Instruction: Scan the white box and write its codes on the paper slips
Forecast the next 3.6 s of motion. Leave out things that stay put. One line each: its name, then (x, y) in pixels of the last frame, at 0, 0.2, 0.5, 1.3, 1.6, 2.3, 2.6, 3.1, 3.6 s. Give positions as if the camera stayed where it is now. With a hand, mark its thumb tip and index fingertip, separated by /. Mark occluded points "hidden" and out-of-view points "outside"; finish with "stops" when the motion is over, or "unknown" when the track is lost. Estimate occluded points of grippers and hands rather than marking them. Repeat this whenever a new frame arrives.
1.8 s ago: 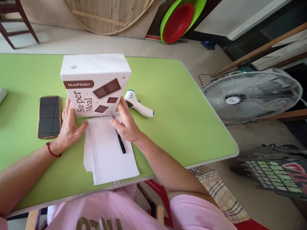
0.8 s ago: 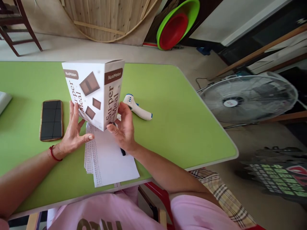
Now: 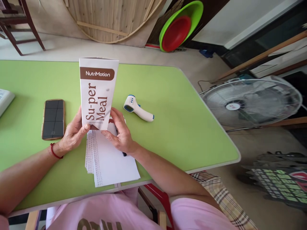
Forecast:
white Super Meal box: (98, 94) (98, 94) (96, 94) (97, 90) (95, 89) (96, 87) (104, 90) stops
left hand: (88, 126)/(96, 114) (88, 126)/(96, 115) (89, 125)/(97, 114) (81, 116)/(81, 102) (77, 115)/(74, 99) (87, 118)/(81, 96) (86, 119)/(86, 99) (86, 115)/(86, 98) (89, 120)/(84, 100)
right hand: (102, 133)/(108, 108) (102, 133)/(108, 108) (103, 133)/(108, 109) (111, 116)/(119, 99) (112, 117)/(116, 101) (113, 117)/(114, 105) (119, 115)/(122, 108) (119, 114)/(124, 106) (120, 113)/(126, 105)

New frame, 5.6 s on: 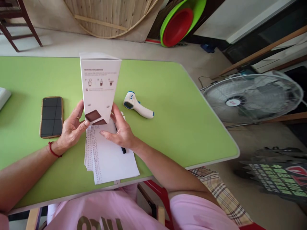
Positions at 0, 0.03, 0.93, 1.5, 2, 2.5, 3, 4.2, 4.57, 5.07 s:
white Super Meal box: (100, 88) (100, 88) (97, 81) (97, 81) (98, 81) (98, 81) (99, 81) (98, 83) stops
white and blue handheld scanner: (137, 106) (137, 106) (137, 106) (133, 97) (104, 129) (102, 130) (101, 129) (103, 126) (137, 97) (134, 99)
right hand: (101, 133)/(107, 101) (101, 133)/(108, 101) (111, 121)/(108, 101) (133, 108)/(135, 101) (96, 148)/(99, 138) (96, 151)/(98, 134) (96, 147)/(95, 137) (103, 141)/(98, 135) (133, 104)/(127, 108) (133, 106)/(136, 103)

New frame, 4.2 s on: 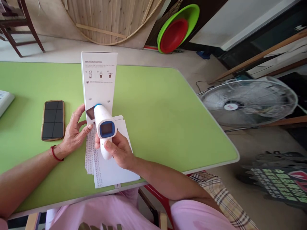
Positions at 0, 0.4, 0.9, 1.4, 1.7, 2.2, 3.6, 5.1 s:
white Super Meal box: (99, 88) (99, 88) (100, 89) (91, 89) (83, 89) (99, 94) (103, 88) (103, 88)
white and blue handheld scanner: (105, 128) (137, 101) (134, 103) (137, 108) stops
black pen: (116, 127) (116, 127) (116, 127) (116, 127) (116, 127) (116, 127) (123, 130) (122, 136)
left hand: (91, 127)/(84, 106) (91, 127)/(85, 106) (89, 127)/(84, 105) (88, 123)/(80, 103) (91, 123)/(71, 105) (86, 116)/(85, 103) (95, 136)/(97, 126) (95, 135)/(95, 130)
right hand: (104, 143)/(99, 138) (133, 108)/(127, 112) (133, 109)/(136, 107) (102, 134)/(95, 117) (102, 134)/(101, 110) (111, 119)/(110, 104) (104, 130)/(105, 130) (103, 133)/(107, 135)

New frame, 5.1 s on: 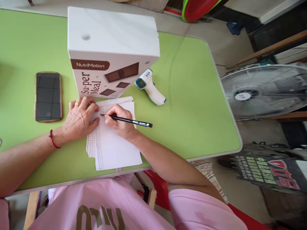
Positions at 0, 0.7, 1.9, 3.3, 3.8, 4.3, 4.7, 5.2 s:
white Super Meal box: (111, 54) (111, 54) (111, 54) (111, 54) (105, 59) (102, 67) (101, 64) (100, 64)
white and blue handheld scanner: (150, 88) (150, 88) (150, 88) (150, 88) (150, 88) (150, 88) (150, 88) (149, 74)
black pen: (128, 120) (128, 120) (131, 119) (132, 122) (137, 117) stops
left hand: (95, 118)/(95, 112) (95, 118)/(96, 112) (95, 117)/(96, 112) (90, 114)/(92, 111) (89, 107)/(80, 78) (93, 106)/(79, 84) (95, 106)/(74, 79) (95, 106)/(72, 74)
right hand: (105, 116)/(109, 119) (104, 116)/(111, 119) (108, 115)/(114, 118) (132, 107)/(124, 110) (120, 100)/(123, 82) (123, 101)/(122, 85) (131, 95)/(130, 79) (141, 88)/(147, 76)

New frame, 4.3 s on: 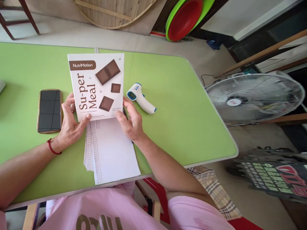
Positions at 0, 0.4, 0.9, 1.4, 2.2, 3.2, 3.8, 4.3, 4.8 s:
white Super Meal box: (97, 86) (96, 85) (96, 84) (96, 84) (96, 83) (96, 82) (92, 81) (102, 80) (105, 78)
white and blue handheld scanner: (141, 99) (141, 99) (139, 89) (108, 122) (110, 121) (110, 121) (138, 93) (132, 98) (133, 103)
left hand: (91, 118)/(79, 99) (93, 117)/(75, 95) (93, 117)/(73, 91) (93, 117)/(75, 91) (93, 117)/(75, 89) (93, 117)/(74, 87) (90, 114)/(67, 87) (86, 111)/(71, 91) (102, 141)/(98, 127)
right hand: (117, 112)/(117, 98) (126, 106)/(123, 93) (134, 100)/(139, 90) (100, 132)/(104, 124) (102, 130)/(105, 121) (104, 132)/(113, 109) (127, 102)/(138, 86) (127, 104)/(133, 97) (127, 117)/(124, 117)

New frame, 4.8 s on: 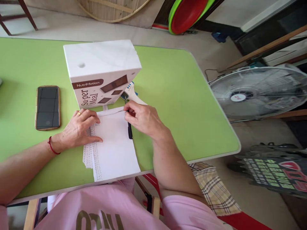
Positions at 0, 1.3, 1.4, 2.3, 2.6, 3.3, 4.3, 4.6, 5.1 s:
black pen: (130, 126) (121, 124) (120, 125) (119, 125) (119, 125) (119, 125) (122, 124) stops
left hand: (101, 138)/(97, 124) (90, 123)/(89, 119) stops
right hand: (126, 114)/(123, 114) (104, 122)/(106, 124) (103, 123)/(106, 125) (104, 123)/(106, 126) (104, 122)/(106, 125) (104, 122)/(107, 125) stops

